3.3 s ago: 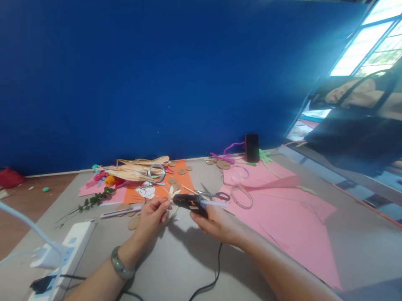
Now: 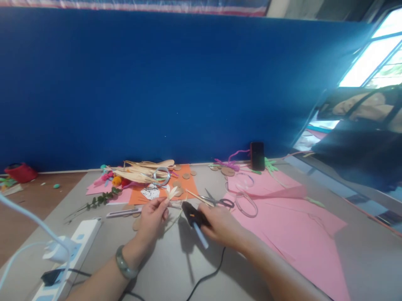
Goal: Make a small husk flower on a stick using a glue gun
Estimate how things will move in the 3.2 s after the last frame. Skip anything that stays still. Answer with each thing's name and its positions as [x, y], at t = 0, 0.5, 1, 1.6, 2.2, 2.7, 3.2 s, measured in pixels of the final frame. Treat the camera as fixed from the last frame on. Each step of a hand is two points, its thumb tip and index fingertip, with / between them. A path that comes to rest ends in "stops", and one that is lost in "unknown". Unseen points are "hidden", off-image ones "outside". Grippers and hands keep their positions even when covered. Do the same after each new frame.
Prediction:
black hot glue gun: [193, 217] [202, 237] stops
pale husk flower on a stick: [171, 196] [183, 206] [191, 213] [191, 213] [191, 217] [192, 220] [189, 215]
left hand: [168, 199]/[169, 205] [180, 212]/[181, 216] [187, 219]/[187, 225] [189, 221]/[186, 221] [191, 224]/[192, 225] [192, 225]/[191, 228] [188, 220]/[187, 225]
right hand: [204, 222]/[200, 219] [193, 221]/[193, 219] [193, 213]/[198, 222] [193, 213]/[198, 223] [194, 214]/[197, 224] [193, 213]/[197, 227] [193, 216]/[191, 224]

